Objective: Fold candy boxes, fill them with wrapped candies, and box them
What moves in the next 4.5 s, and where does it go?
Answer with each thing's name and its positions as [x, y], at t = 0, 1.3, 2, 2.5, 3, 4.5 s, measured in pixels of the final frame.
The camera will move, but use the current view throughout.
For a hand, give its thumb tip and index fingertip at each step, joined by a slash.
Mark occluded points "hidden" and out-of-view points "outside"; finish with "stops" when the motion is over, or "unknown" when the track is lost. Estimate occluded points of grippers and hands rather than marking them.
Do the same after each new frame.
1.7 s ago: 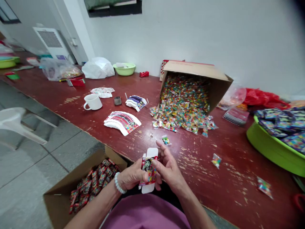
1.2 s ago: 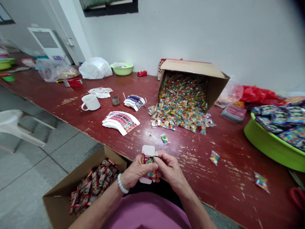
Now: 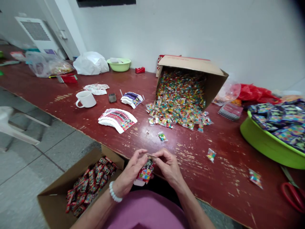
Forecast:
red printed candy box: [145, 170] [150, 166] [141, 166] [146, 170] [148, 172] [145, 167]
clear candy packet: [211, 155] [211, 155] [187, 151] [157, 160] [157, 161] [211, 160]
left hand: [148, 157]/[148, 154] [156, 158]/[156, 152] [144, 158]/[139, 152] [147, 176]/[150, 162] [152, 178]/[155, 167] [149, 174]/[151, 168]
right hand: [153, 157]/[153, 160] [192, 147]/[191, 143] [189, 147]/[188, 149] [161, 159]/[162, 161] [161, 156]/[162, 157] [216, 156]/[217, 156]

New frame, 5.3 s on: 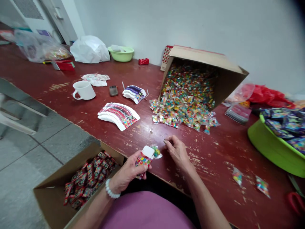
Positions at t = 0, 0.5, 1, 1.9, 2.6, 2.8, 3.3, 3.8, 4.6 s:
red printed candy box: [143, 162] [149, 156] [140, 157] [150, 167] [147, 169] [151, 169] [152, 173] [146, 173] [112, 176]
clear candy packet: [157, 152] [157, 149] [158, 146] hidden hidden hidden hidden hidden hidden
left hand: [151, 166]/[151, 157] [156, 156]/[154, 150] [146, 164]/[146, 155] [158, 175]/[158, 165] [152, 155]/[153, 160] [155, 155]/[157, 160] [156, 155]/[161, 156] [150, 156]/[159, 159] [108, 160]/[116, 158]
right hand: [166, 140]/[165, 142] [157, 152]/[153, 143] [157, 145]/[158, 140] [156, 163]/[152, 162] [155, 160]/[155, 158] [156, 159]/[156, 154] [156, 162]/[156, 163] [153, 168]/[151, 167] [129, 181]/[133, 152]

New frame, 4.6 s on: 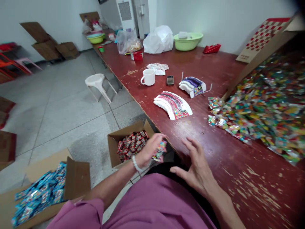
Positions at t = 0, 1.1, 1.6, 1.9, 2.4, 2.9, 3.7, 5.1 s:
red printed candy box: hidden [178, 109] [193, 134] [194, 137] [193, 141] [199, 148] [198, 161] [207, 162]
left hand: [161, 137]/[164, 139] [179, 115]/[176, 108] [188, 131]/[184, 129] [191, 136]/[186, 133] [194, 139]/[188, 136] [204, 156]/[204, 151] [208, 180]/[210, 175] [212, 161]/[206, 143]
right hand: [175, 164]/[185, 141] [198, 151]/[195, 146] [207, 142]/[210, 135] [214, 139]/[210, 138] [204, 141]/[205, 140] [214, 149]/[211, 150] [215, 163]/[214, 165] [218, 159]/[218, 149]

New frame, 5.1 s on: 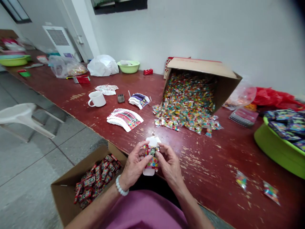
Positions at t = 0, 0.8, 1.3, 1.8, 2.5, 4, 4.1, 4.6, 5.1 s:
red printed candy box: [152, 159] [150, 167] [149, 167] [149, 167] [142, 161] [149, 158] [149, 158] [153, 174] [145, 159]
left hand: [153, 156]/[149, 144] [152, 154]/[152, 151] [148, 148]/[161, 159] [150, 149]/[161, 157] [144, 157]/[144, 149] [151, 159]/[152, 150] [151, 159]/[151, 151] [155, 181]/[161, 163] [153, 156]/[154, 145]
right hand: [157, 153]/[158, 145] [157, 154]/[157, 155] [153, 156]/[152, 156] [154, 154]/[152, 157] [170, 127]/[166, 122] [172, 149]/[173, 152] [172, 150]/[173, 152] [168, 150]/[169, 154] [168, 151]/[170, 154]

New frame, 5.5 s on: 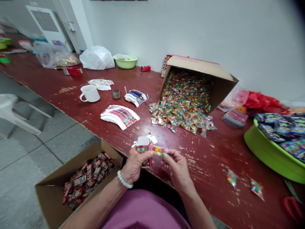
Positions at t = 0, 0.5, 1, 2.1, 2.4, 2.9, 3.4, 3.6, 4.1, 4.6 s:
red printed candy box: [143, 155] [144, 156] [145, 156] [133, 150] [130, 150] [130, 151] [142, 151] [145, 150] [146, 153] [151, 162]
long clear candy packet: [159, 151] [159, 154] [160, 155] [233, 171] [252, 175] stops
clear candy packet: [172, 128] [172, 128] [172, 128] [172, 128] [172, 128] [171, 127] [163, 138] [156, 144] [161, 152] hidden
left hand: [155, 151]/[152, 146] [157, 154]/[154, 149] [158, 156]/[154, 148] [143, 144]/[139, 144] [140, 144]/[135, 145] [138, 146]/[135, 146] [153, 150]/[148, 146] [157, 149]/[151, 143] [157, 157]/[152, 146] [162, 168]/[161, 153]

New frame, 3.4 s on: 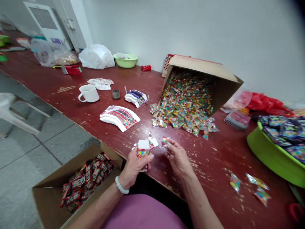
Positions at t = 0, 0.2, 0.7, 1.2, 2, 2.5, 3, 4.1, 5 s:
red printed candy box: [143, 155] [146, 155] [147, 157] [153, 167] [151, 171] [156, 172] [154, 177] [115, 172] hidden
red printed candy box: [151, 144] [151, 144] [151, 144] [151, 144] [151, 144] [151, 144] [151, 144] [151, 144] [145, 150]
clear candy packet: [165, 142] [158, 149] [164, 158] hidden hidden hidden hidden hidden hidden
left hand: [154, 155]/[149, 150] [159, 154]/[152, 146] [158, 162]/[153, 150] [164, 175]/[163, 157] [156, 157]/[155, 156] [163, 160]/[161, 155] [161, 158]/[163, 159] [114, 157]/[122, 157] [147, 150]/[139, 147]
right hand: [167, 142]/[167, 140] [163, 150]/[162, 147] [165, 152]/[165, 146] [159, 157]/[158, 152] [157, 163]/[156, 163] [161, 161]/[161, 155] [159, 164]/[157, 163] [133, 180]/[136, 155] [152, 146]/[156, 138]

